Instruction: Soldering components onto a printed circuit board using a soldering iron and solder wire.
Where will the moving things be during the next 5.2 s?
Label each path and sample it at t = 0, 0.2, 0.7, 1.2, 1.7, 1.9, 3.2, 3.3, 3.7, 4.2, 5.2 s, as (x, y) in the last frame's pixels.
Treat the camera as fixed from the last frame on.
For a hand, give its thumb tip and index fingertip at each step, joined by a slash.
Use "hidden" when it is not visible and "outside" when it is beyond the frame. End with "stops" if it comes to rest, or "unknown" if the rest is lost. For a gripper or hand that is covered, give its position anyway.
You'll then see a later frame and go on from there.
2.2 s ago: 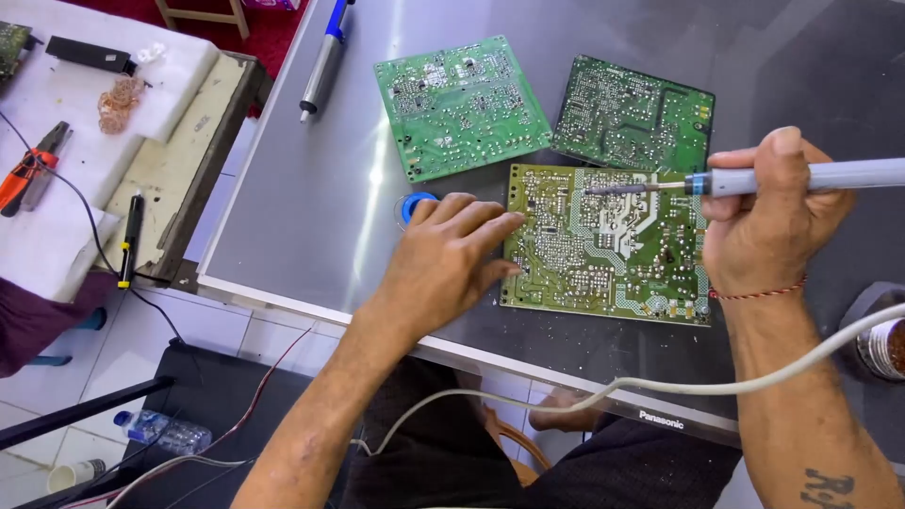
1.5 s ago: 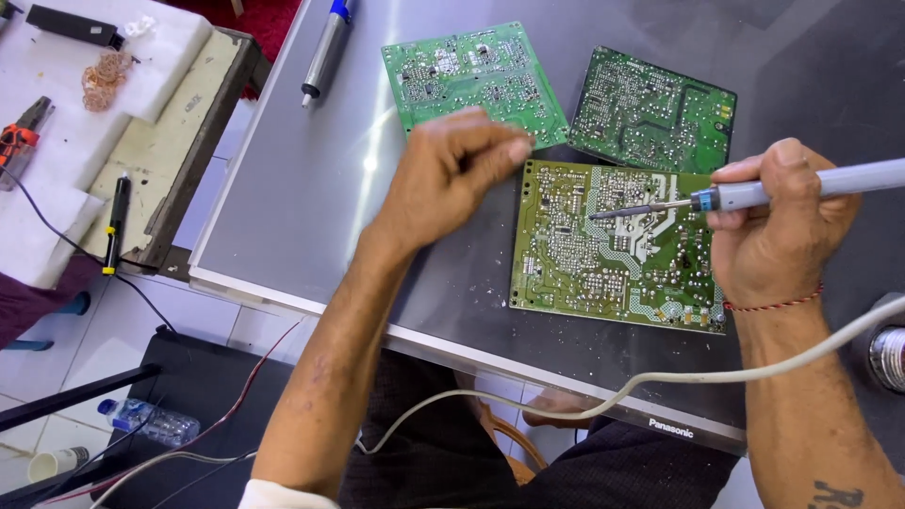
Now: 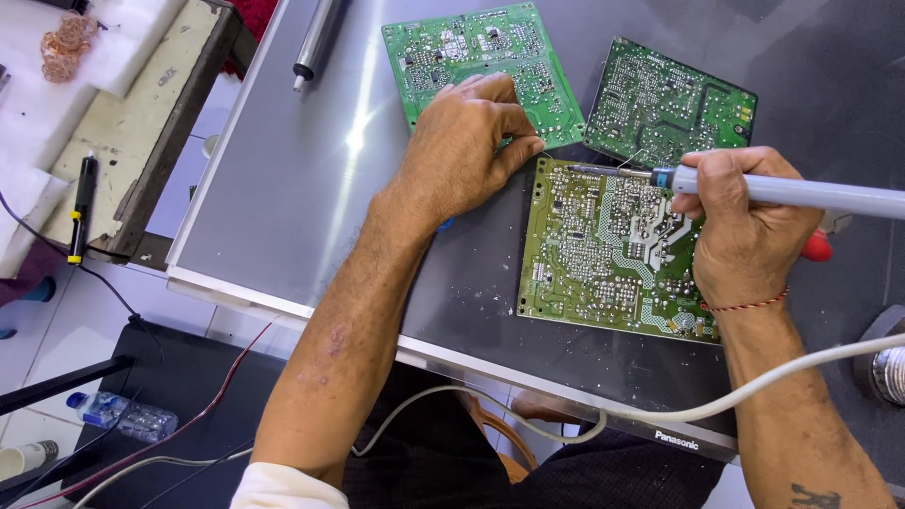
right hand: (718, 150)/(698, 169) (713, 154)/(693, 166) (702, 159)/(682, 166) stops

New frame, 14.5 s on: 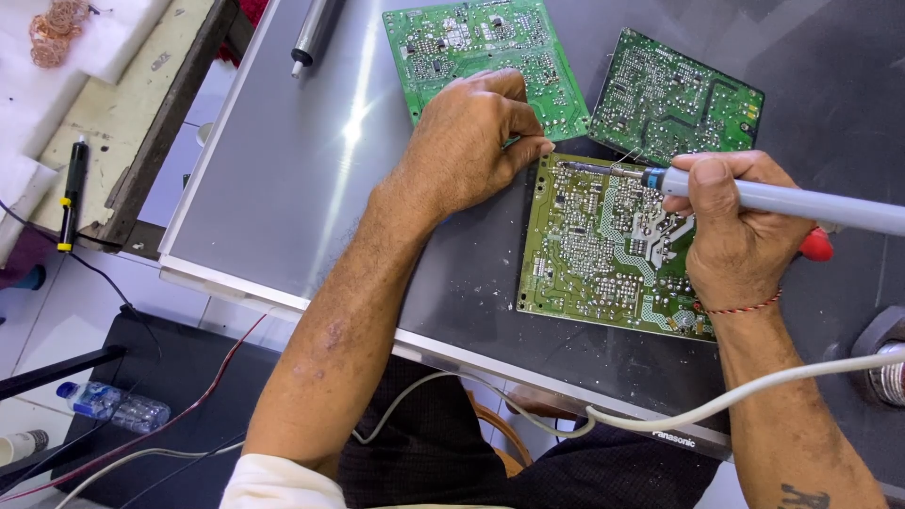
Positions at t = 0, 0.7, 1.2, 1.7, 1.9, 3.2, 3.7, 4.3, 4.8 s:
blue-grey soldering iron: (737, 192) (737, 194) (737, 193) (737, 194) (736, 194) (738, 191) (737, 192) (776, 183) (823, 183)
left hand: (553, 149)/(537, 141) (552, 143)/(540, 131) (550, 157)/(538, 148) (552, 159)/(537, 151) (552, 158)/(540, 148) (550, 152)/(538, 144) (553, 153)/(540, 144) (516, 50)/(503, 78) (436, 9)/(437, 62)
right hand: (707, 162)/(686, 167) (711, 163)/(691, 172) (708, 162)/(688, 170) (711, 162)/(689, 169) (709, 163)/(688, 172) (712, 160)/(694, 172) (710, 161)/(691, 171) (794, 161)/(759, 163) (812, 161)/(795, 168)

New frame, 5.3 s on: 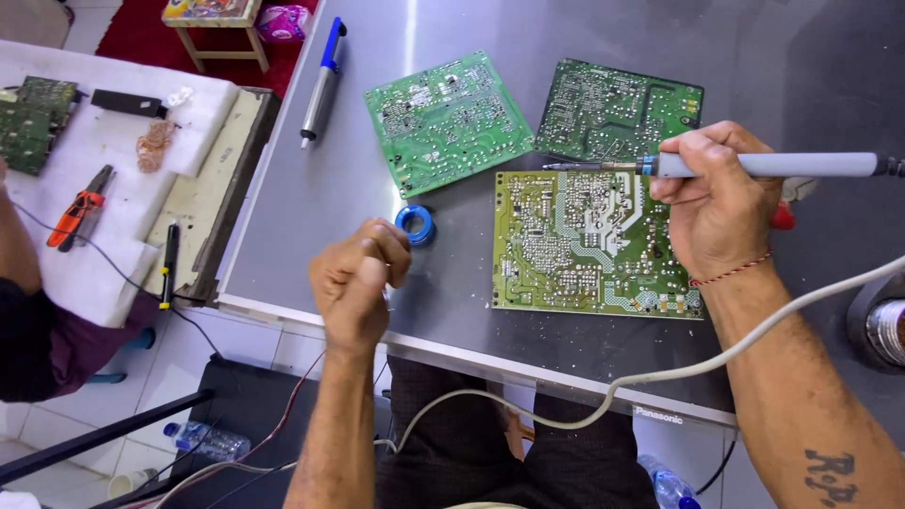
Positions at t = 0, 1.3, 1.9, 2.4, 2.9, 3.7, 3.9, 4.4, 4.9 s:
blue-grey soldering iron: (714, 165) (656, 176) (645, 174) (642, 175) (639, 187) (684, 155) (689, 154) (679, 154) (658, 165)
thin silver solder wire: hidden (448, 261) (448, 261) (448, 261) (448, 261) (499, 304) (494, 319) (478, 151) (526, 171)
right hand: (689, 139)/(676, 155) (631, 145)/(628, 161) (618, 147)/(619, 158) (614, 150)/(613, 159) (599, 177)/(623, 157) (720, 126)/(688, 148) (714, 129)/(685, 150) (686, 136)/(687, 148) (641, 149)/(650, 157)

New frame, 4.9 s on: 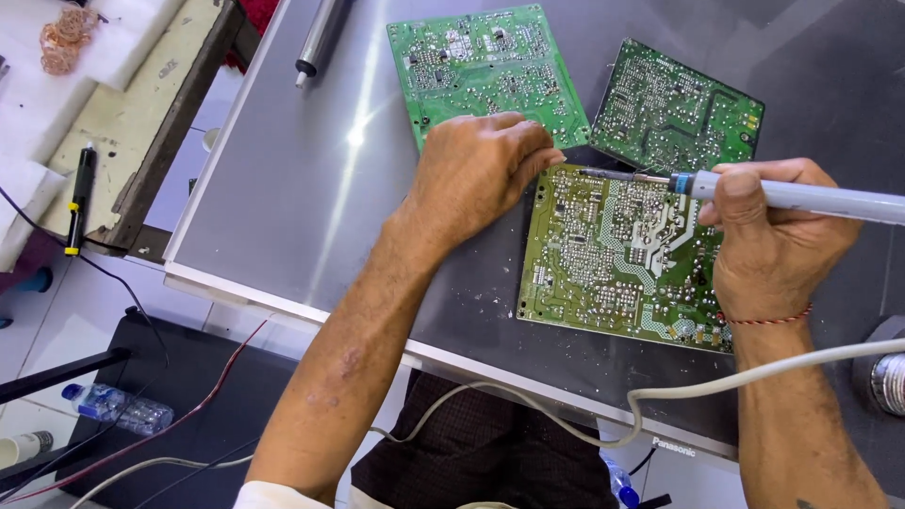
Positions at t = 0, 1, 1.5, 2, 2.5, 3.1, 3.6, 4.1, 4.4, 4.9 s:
right hand: (738, 172)/(726, 178) (700, 174)/(694, 185) (700, 173)/(696, 185) (700, 175)/(694, 184) (697, 177)/(695, 185) (699, 175)/(695, 185) (697, 175)/(697, 184) (694, 175)/(694, 183) (697, 176)/(694, 184) (703, 175)/(697, 185)

